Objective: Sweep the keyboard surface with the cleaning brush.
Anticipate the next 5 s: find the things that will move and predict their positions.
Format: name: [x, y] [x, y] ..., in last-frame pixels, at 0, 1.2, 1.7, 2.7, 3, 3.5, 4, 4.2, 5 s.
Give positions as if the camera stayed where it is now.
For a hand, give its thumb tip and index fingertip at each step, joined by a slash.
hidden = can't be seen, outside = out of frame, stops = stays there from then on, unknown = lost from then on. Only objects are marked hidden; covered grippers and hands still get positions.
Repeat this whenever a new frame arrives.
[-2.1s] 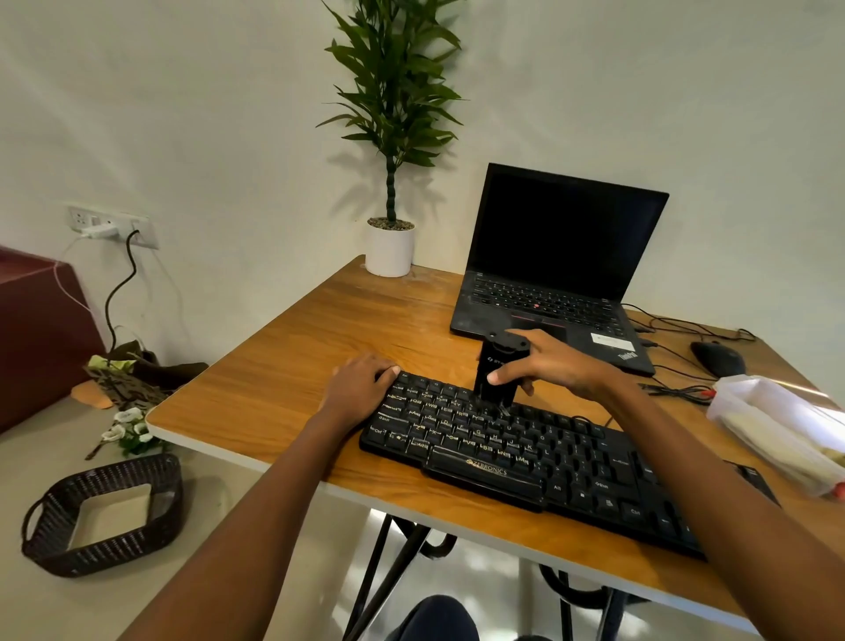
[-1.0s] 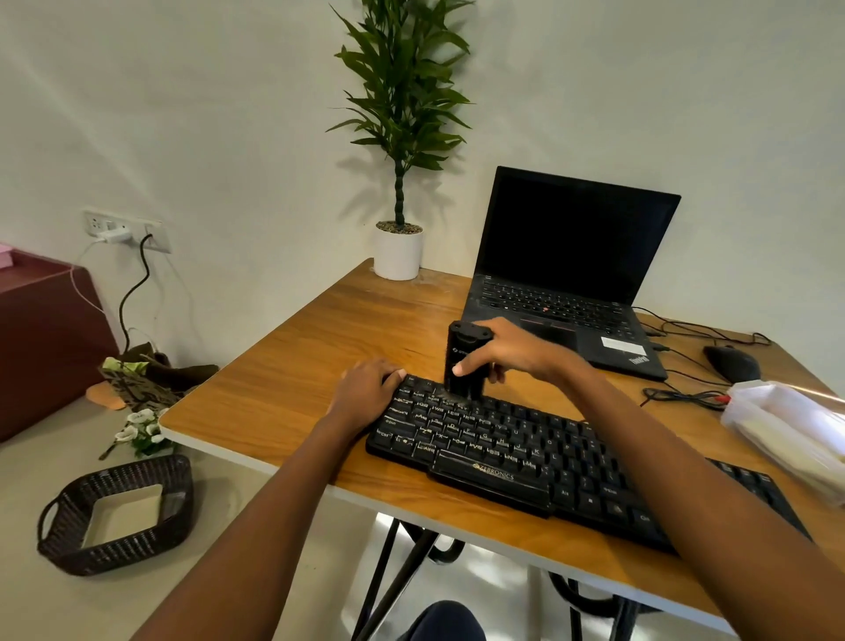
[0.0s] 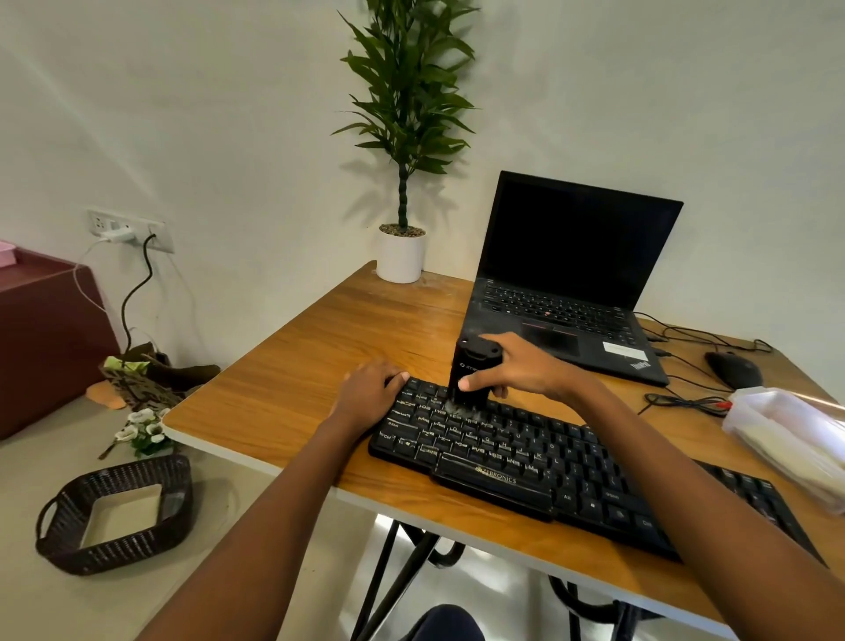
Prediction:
black cleaning brush: [473, 371] [441, 367] [427, 357] [426, 364] [432, 359] [434, 357] [553, 390] [512, 375] [413, 360]
left hand: [405, 370]/[405, 374] [405, 373]/[407, 380] [401, 375]/[402, 391] [400, 375]/[398, 392] [405, 374]/[405, 397] [405, 373]/[408, 383] [405, 370]/[404, 377] [405, 372]/[405, 378] [395, 379]/[394, 386]
right hand: [458, 387]/[465, 375] [426, 373]/[437, 362] [410, 369]/[424, 358] [411, 376]/[420, 365] [415, 369]/[426, 355] [415, 363]/[428, 360] [542, 400]/[549, 390] [483, 371]/[503, 368] [390, 365]/[406, 360]

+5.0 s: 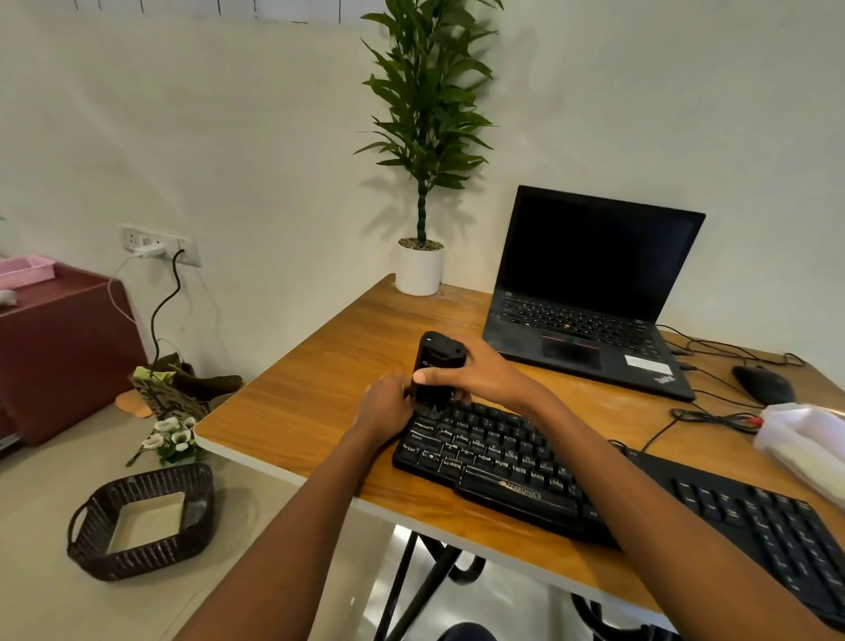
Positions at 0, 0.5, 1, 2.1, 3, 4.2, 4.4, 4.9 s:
black cleaning brush: [436, 373] [451, 373] [455, 373] [494, 381] [514, 394] [550, 404] [561, 407] [558, 412]
right hand: [413, 377]/[429, 373] [426, 376]/[442, 372] [431, 377]/[448, 376] [474, 387]/[488, 384] [502, 394]/[509, 391] [532, 395]/[540, 394] [544, 393]/[551, 394] [535, 400]/[544, 398]

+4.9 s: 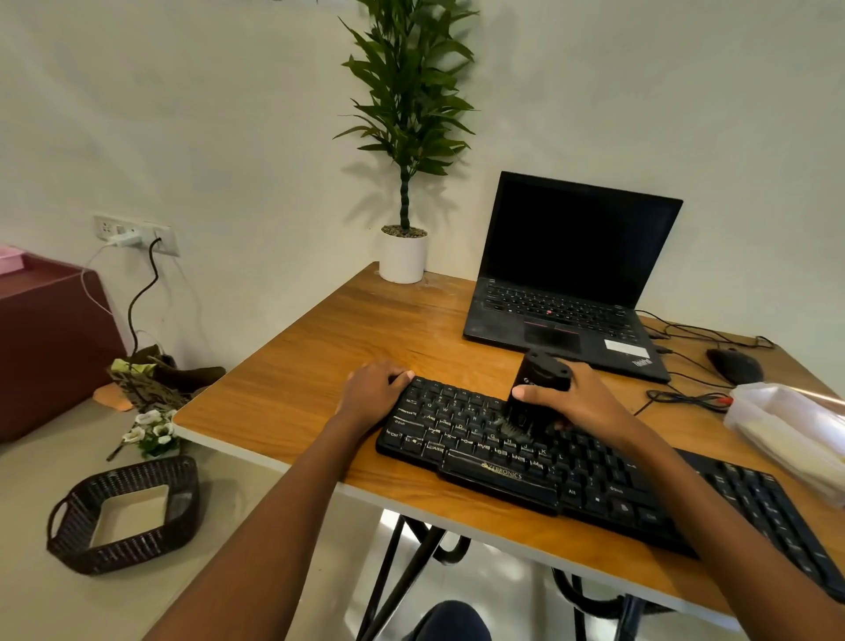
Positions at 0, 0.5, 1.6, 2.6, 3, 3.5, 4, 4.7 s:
black cleaning brush: [536, 394] [465, 370] [435, 367] [427, 365] [499, 366] [466, 376] [471, 369] [476, 375]
left hand: [410, 368]/[409, 372] [412, 370]/[414, 378] [408, 372]/[411, 384] [404, 372]/[406, 389] [415, 366]/[412, 379] [420, 371]/[418, 374] [409, 369]/[410, 374] [409, 367]/[411, 373]
right hand: [515, 382]/[523, 380] [449, 364]/[459, 362] [405, 371]/[427, 372] [402, 368]/[420, 366] [482, 344]/[495, 357] [443, 374]/[457, 372] [449, 362]/[460, 355] [451, 381]/[463, 374]

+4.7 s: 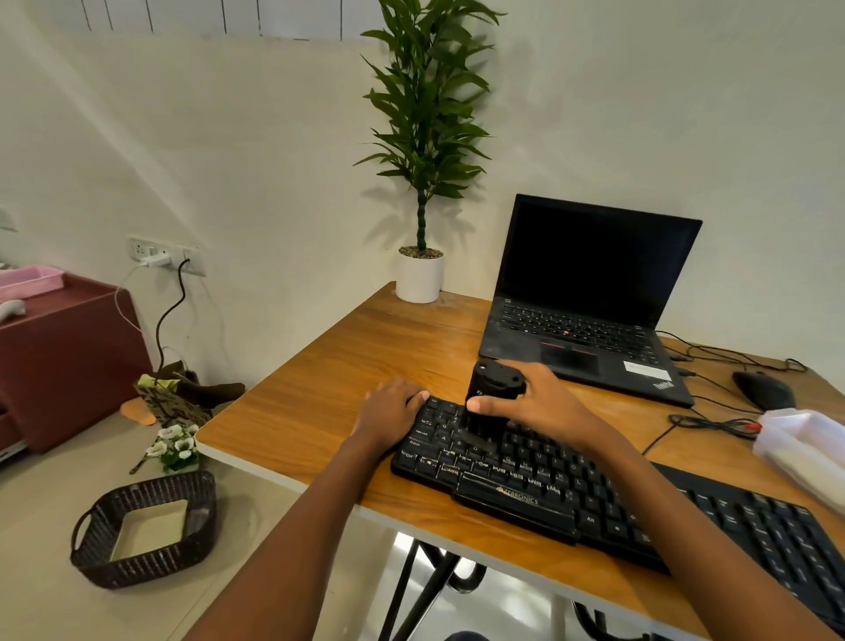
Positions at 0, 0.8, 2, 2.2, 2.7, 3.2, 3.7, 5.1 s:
black cleaning brush: [491, 398] [506, 397] [524, 414] [528, 414] [527, 409] [553, 412] [577, 418] [576, 436]
right hand: [466, 404]/[478, 397] [484, 405]/[495, 399] [502, 415]/[510, 407] [506, 414]/[517, 412] [510, 414]/[517, 408] [533, 418]/[538, 408] [555, 428]/[560, 416] [548, 422]/[561, 426]

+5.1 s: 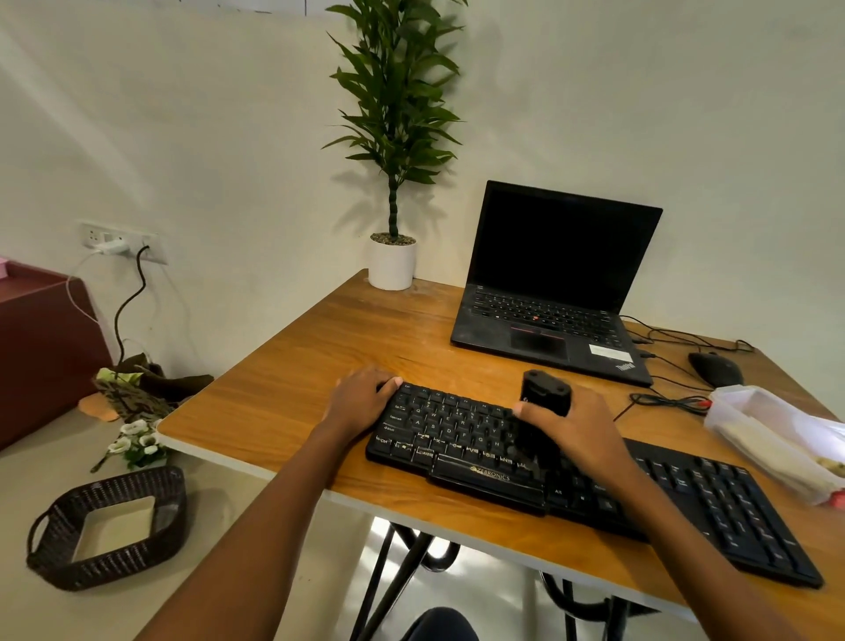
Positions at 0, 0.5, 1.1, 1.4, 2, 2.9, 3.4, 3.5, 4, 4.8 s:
black cleaning brush: [541, 415] [549, 414] [532, 421] [525, 419] [518, 396] [491, 408] [482, 404] [484, 389] [478, 389] [472, 389]
right hand: [515, 403]/[527, 406] [516, 403]/[537, 407] [509, 414]/[522, 413] [497, 415]/[517, 413] [498, 399]/[508, 398] [472, 403]/[485, 400] [464, 397]/[480, 397] [460, 396]/[477, 394] [448, 393]/[466, 389] [447, 388]/[466, 391]

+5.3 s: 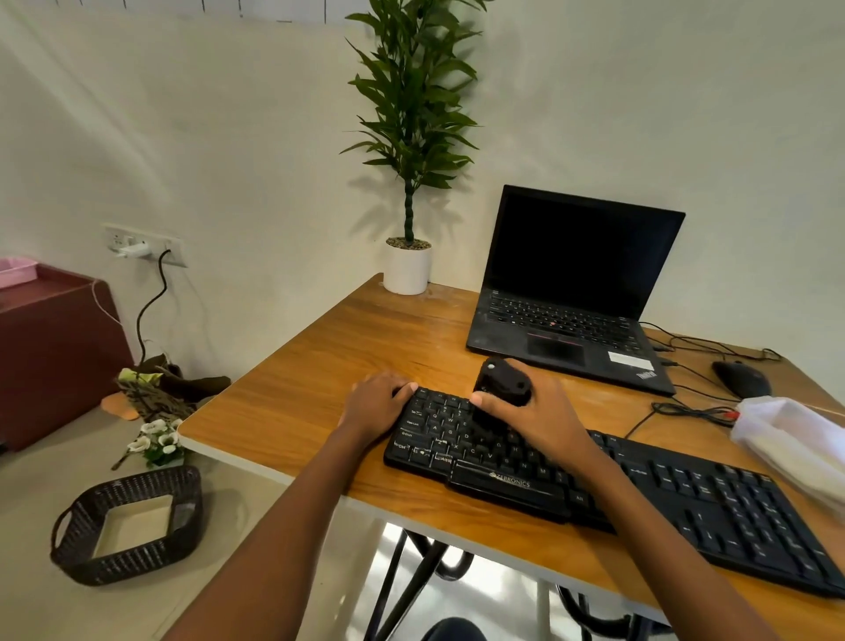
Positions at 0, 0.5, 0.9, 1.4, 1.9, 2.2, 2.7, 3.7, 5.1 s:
black cleaning brush: [498, 393] [472, 390] [457, 393] [461, 403] [445, 396] [432, 380] [425, 375] [457, 399] [467, 349]
right hand: [470, 391]/[487, 391] [445, 389]/[460, 388] [430, 394]/[447, 388] [437, 405]/[449, 399] [423, 403]/[434, 394] [410, 388]/[422, 383] [404, 382]/[415, 376] [434, 407]/[443, 399] [446, 354]/[460, 352]

